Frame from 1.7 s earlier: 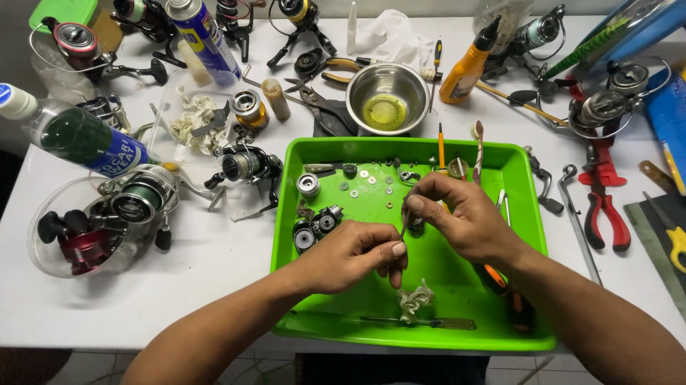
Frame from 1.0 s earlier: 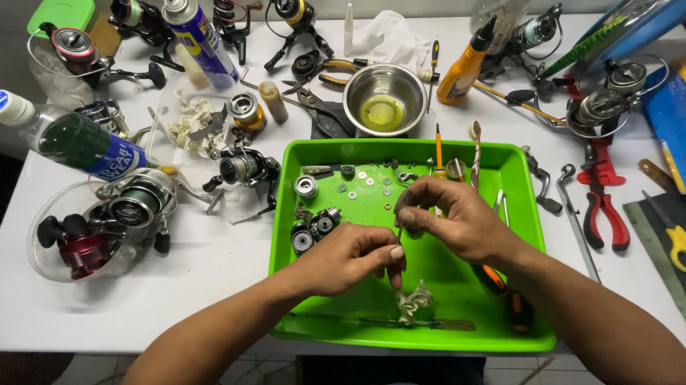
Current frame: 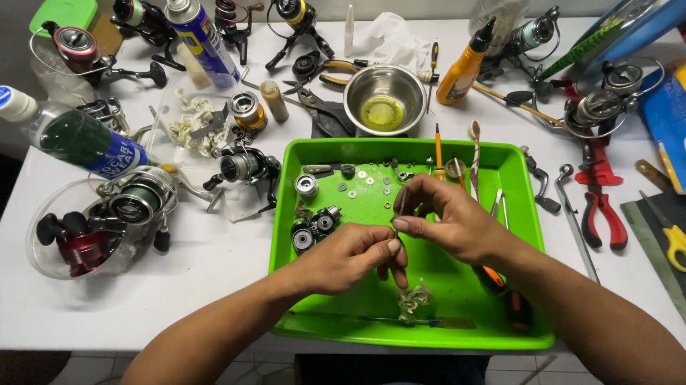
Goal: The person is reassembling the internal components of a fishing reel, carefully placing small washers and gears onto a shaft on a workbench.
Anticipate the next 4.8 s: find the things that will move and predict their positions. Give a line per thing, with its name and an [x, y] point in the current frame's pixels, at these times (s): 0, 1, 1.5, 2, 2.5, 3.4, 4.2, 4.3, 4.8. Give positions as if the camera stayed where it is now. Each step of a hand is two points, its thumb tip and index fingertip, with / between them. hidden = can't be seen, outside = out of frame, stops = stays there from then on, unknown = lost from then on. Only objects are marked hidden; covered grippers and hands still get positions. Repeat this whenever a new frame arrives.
right hand: [397, 225]/[395, 211] [398, 220]/[397, 211] [408, 203]/[403, 209] [402, 212]/[402, 212] [400, 215]/[395, 209] [405, 211]/[406, 190] [398, 223]/[402, 178] [398, 220]/[402, 181] [399, 223]/[400, 184]

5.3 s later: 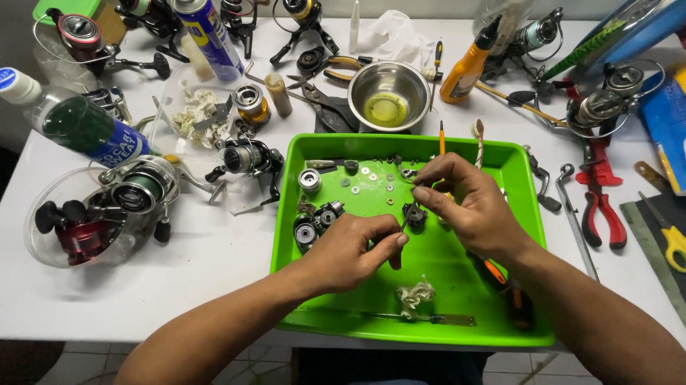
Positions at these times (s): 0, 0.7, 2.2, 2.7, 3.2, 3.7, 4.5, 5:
right hand: [418, 193]/[418, 180] [425, 189]/[423, 186] [406, 219]/[404, 198] [420, 198]/[415, 191] [404, 219]/[402, 194] [418, 194]/[412, 191] [410, 205]/[410, 197] [407, 204]/[404, 193]

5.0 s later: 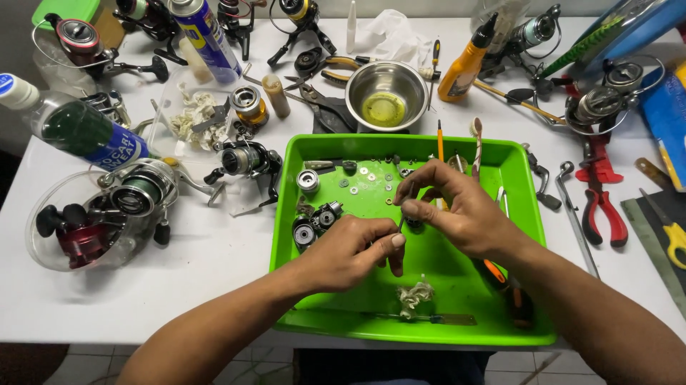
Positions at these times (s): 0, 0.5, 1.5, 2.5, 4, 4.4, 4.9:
thin metal reel shaft: [403, 218] [403, 216] [396, 198] [400, 208] stops
left hand: [402, 238]/[401, 258] [402, 238]/[404, 258] [393, 221]/[392, 248] [395, 226]/[392, 251] [401, 232]/[398, 254] [397, 233]/[396, 250] [398, 228]/[399, 253]
right hand: [404, 204]/[401, 193] [411, 194]/[406, 192] [406, 206]/[406, 186] [404, 194]/[402, 195] [403, 203]/[405, 206] [394, 220]/[391, 218] [401, 200]/[401, 206]

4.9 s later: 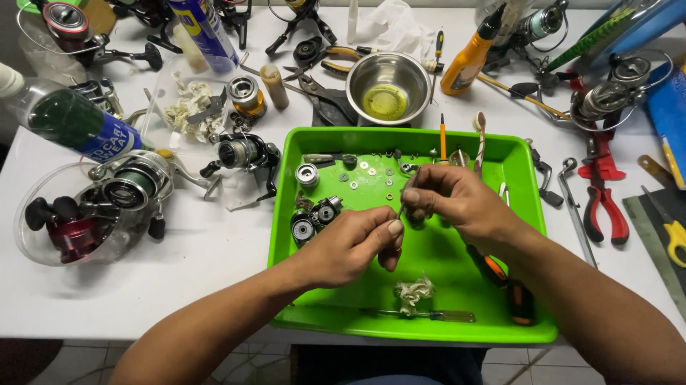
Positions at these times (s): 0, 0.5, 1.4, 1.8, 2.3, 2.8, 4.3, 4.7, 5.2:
left hand: [399, 224]/[400, 250] [398, 227]/[398, 252] [398, 225]/[397, 253] [399, 227]/[392, 256] [396, 230]/[387, 257] stops
right hand: [401, 196]/[402, 202] [401, 203]/[398, 194] [403, 193]/[406, 197] [397, 221]/[400, 222] [404, 195]/[406, 201] [410, 187]/[411, 198] [396, 226]/[393, 214] [400, 225]/[397, 192] [409, 204]/[407, 170]

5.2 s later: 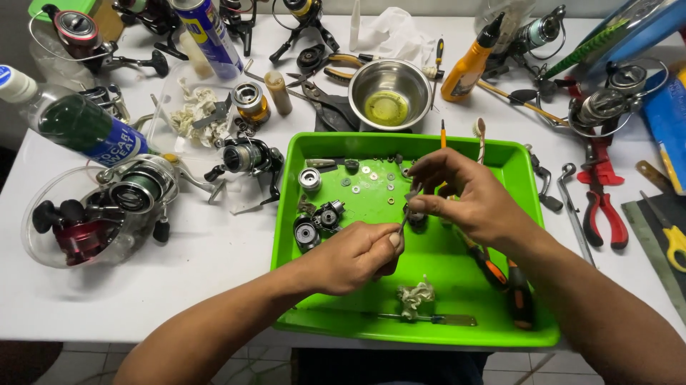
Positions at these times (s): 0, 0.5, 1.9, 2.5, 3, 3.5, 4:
left hand: [399, 237]/[388, 264] [399, 237]/[389, 261] [396, 234]/[387, 250] [400, 235]/[390, 253] [396, 234]/[391, 249] [396, 237]/[394, 251] [396, 234]/[389, 257]
right hand: [411, 207]/[410, 174] [408, 225]/[401, 192] [404, 220]/[398, 192] [400, 226]/[392, 202] [404, 211]/[398, 192] [413, 194]/[406, 181] [406, 205]/[400, 195]

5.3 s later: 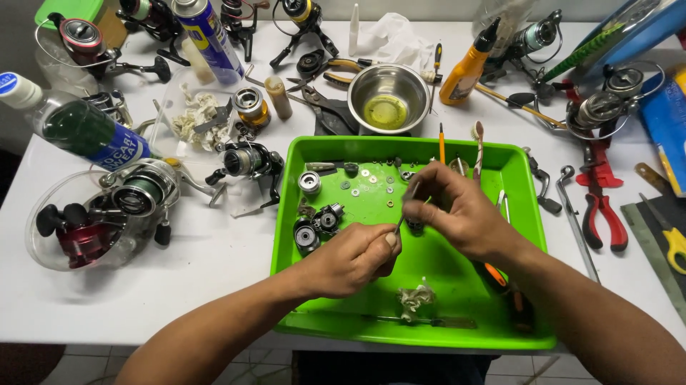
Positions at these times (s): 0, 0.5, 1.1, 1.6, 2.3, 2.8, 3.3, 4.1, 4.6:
thin metal reel shaft: [403, 215] [401, 215] [401, 202] [381, 179] [394, 204] [397, 217] [392, 216] [391, 230] [394, 233]
stainless steel bowl: [388, 99] [388, 99] [388, 99] [388, 99] [385, 99] [389, 81] [373, 87] [287, 56] [194, 62]
left hand: [394, 233]/[387, 265] [390, 229]/[380, 261] [383, 226]/[365, 245] [375, 198]/[381, 229] [374, 215]/[368, 213] [380, 225]/[372, 222] [377, 224]/[370, 228] [382, 233]/[362, 243] [386, 239]/[372, 240]
right hand: [406, 211]/[402, 199] [404, 208]/[399, 205] [429, 172]/[407, 188] [409, 231]/[401, 210] [421, 99]/[446, 96] [424, 66]/[429, 60] [402, 65]/[400, 56] [317, 27]/[318, 24] [218, 29]/[196, 12]

